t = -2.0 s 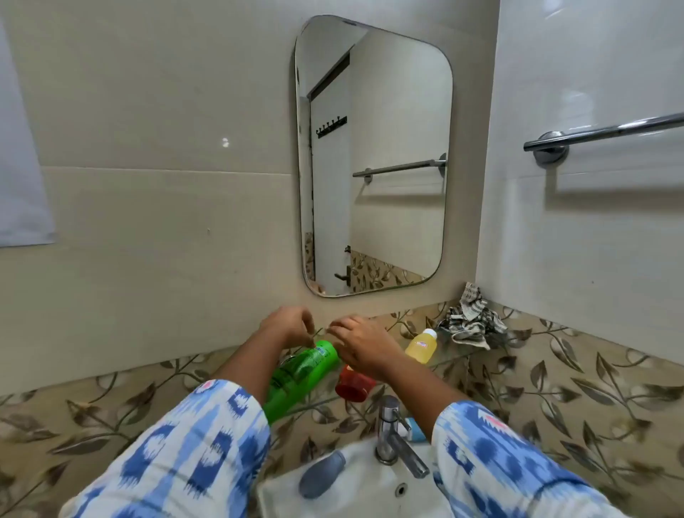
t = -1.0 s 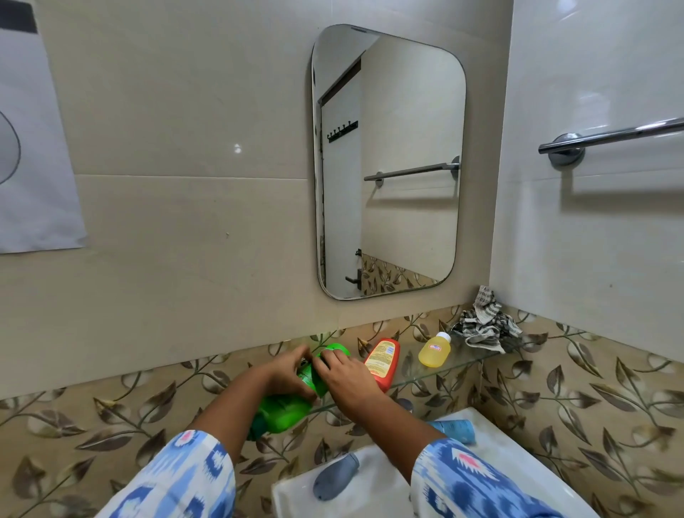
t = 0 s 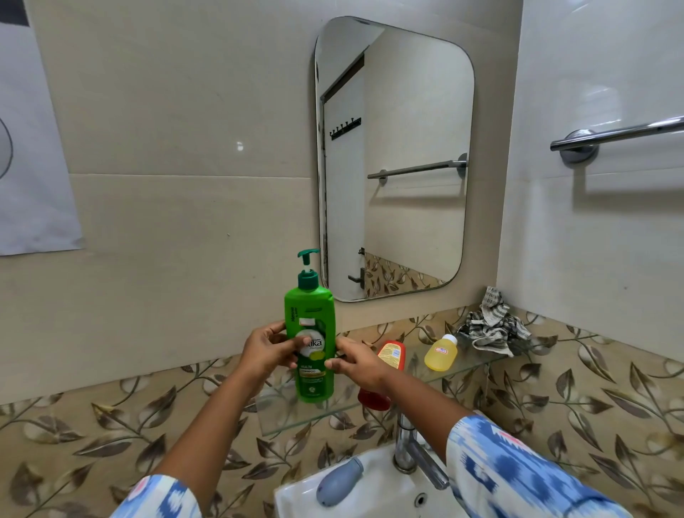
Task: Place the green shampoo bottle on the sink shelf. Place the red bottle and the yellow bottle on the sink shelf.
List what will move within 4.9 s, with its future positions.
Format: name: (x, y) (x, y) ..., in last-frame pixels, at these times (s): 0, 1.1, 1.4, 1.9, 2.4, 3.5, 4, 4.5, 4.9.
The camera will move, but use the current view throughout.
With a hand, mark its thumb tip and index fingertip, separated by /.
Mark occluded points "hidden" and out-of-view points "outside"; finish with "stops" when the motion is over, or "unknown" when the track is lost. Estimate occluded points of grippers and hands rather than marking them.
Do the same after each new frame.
red bottle: (385, 372) (383, 376) (386, 369) (399, 369) (388, 336) (395, 330) (387, 329) stops
small yellow bottle with white cap: (441, 354) (441, 354) (441, 354) (441, 354) (441, 354) (430, 352) (437, 351) (449, 353) (440, 339)
left hand: (310, 340)/(307, 326) (379, 426)/(379, 388) (377, 424)/(385, 384) (394, 391)/(396, 368) (396, 307)/(389, 292) (408, 340)/(395, 286) (412, 402)/(422, 374) (417, 408)/(419, 390) (414, 409)/(421, 381)
right hand: (326, 361)/(320, 342) (398, 355)/(387, 347) (408, 371)/(392, 352) (395, 372)/(390, 348) (385, 353)/(388, 338) (431, 351)/(420, 328) (451, 375)/(426, 350) (456, 360)/(437, 354) (439, 338)/(442, 325)

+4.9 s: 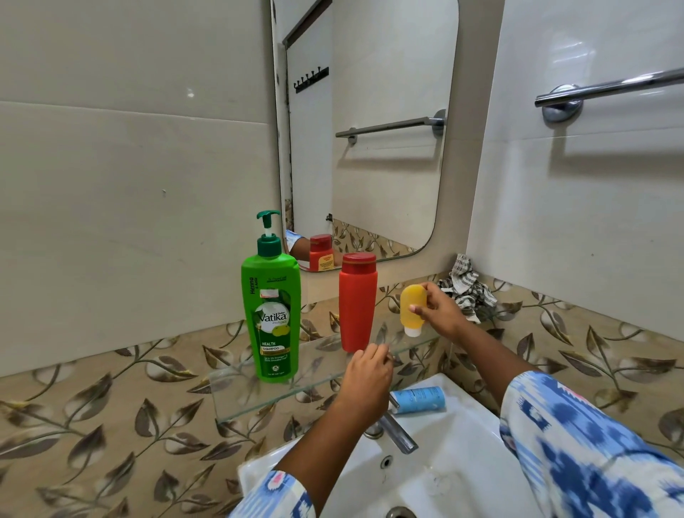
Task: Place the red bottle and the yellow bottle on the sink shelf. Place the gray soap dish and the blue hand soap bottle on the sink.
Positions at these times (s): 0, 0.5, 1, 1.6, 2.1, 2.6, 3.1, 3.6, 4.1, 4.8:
gray oval soap container: (303, 462) (303, 462) (303, 462) (295, 457) (298, 460) (320, 434) (314, 440) stops
blue hand soap pump bottle: (417, 401) (417, 401) (417, 401) (417, 401) (417, 401) (417, 401) (417, 401) (417, 401) (413, 393) (411, 374)
left hand: (384, 381)/(392, 352) (384, 392)/(390, 351) (350, 477)/(360, 417) outside/(281, 483) outside/(284, 476) (289, 484)/(277, 442) (304, 485)/(295, 447) (380, 491)/(377, 446) (399, 475)/(398, 428) (399, 497)/(402, 448)
right hand: (411, 308)/(413, 294) (420, 315)/(427, 294) (412, 374)/(409, 364) (332, 459)/(311, 430) (317, 451)/(308, 429) (313, 457)/(325, 431) (322, 468)/(328, 439) (426, 476)/(414, 463) (427, 403)/(418, 383) (412, 396)/(413, 371)

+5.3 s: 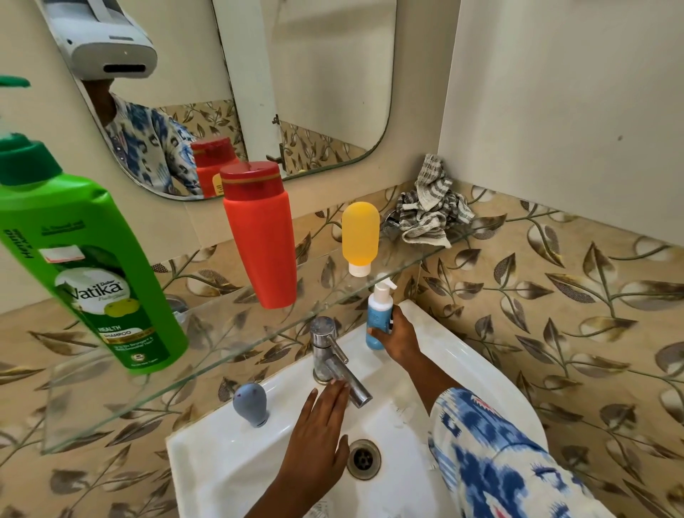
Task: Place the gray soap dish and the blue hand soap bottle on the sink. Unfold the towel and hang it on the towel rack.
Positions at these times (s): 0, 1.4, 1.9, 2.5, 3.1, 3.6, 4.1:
gray and white checked towel: (431, 206) (462, 216) (588, 322) (551, 334) (604, 241) (655, 160) outside
left hand: (347, 443)/(348, 390) (414, 371)/(434, 336) (554, 196)/(543, 137) outside outside outside unknown
right hand: (369, 332)/(384, 308) (548, 186)/(536, 180) (591, 125)/(602, 107) (682, 190)/outside outside unknown

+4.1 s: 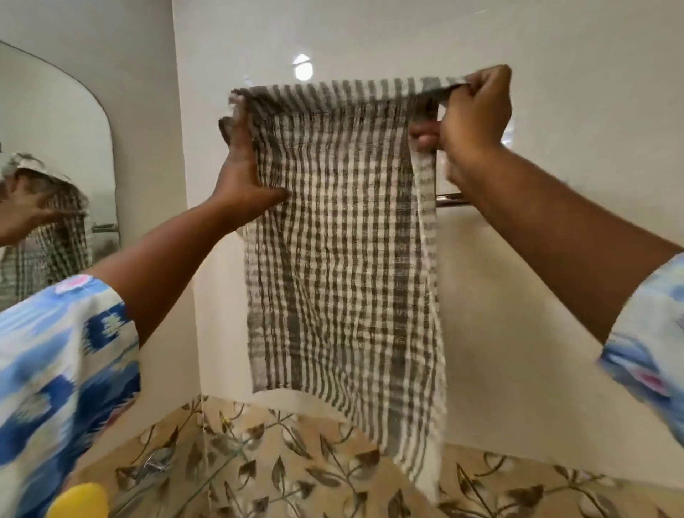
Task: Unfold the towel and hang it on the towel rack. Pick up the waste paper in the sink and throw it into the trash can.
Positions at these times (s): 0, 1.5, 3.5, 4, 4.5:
gray and white checked towel: (344, 256) (355, 298) (260, 385) stops
left hand: (287, 188)/(238, 96) (299, 191)/(285, 212) unknown
right hand: (473, 97)/(469, 82) (437, 227)/(445, 219) unknown

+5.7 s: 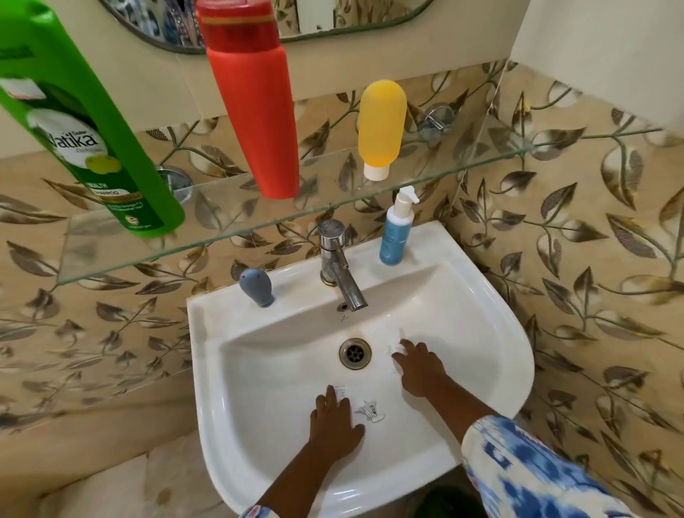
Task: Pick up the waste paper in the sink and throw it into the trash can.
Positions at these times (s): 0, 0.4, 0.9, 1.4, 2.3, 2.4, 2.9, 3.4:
crumpled white waste paper: (369, 410) (375, 405) (366, 399) (379, 382) outside outside outside outside
left hand: (360, 423)/(345, 400) (375, 420)/(362, 408) (361, 405)/(371, 399) (375, 384)/(378, 368) outside outside outside outside
right hand: (405, 369)/(394, 351) (388, 399)/(387, 384) (371, 403)/(363, 400) (391, 379)/(394, 362) outside outside outside outside

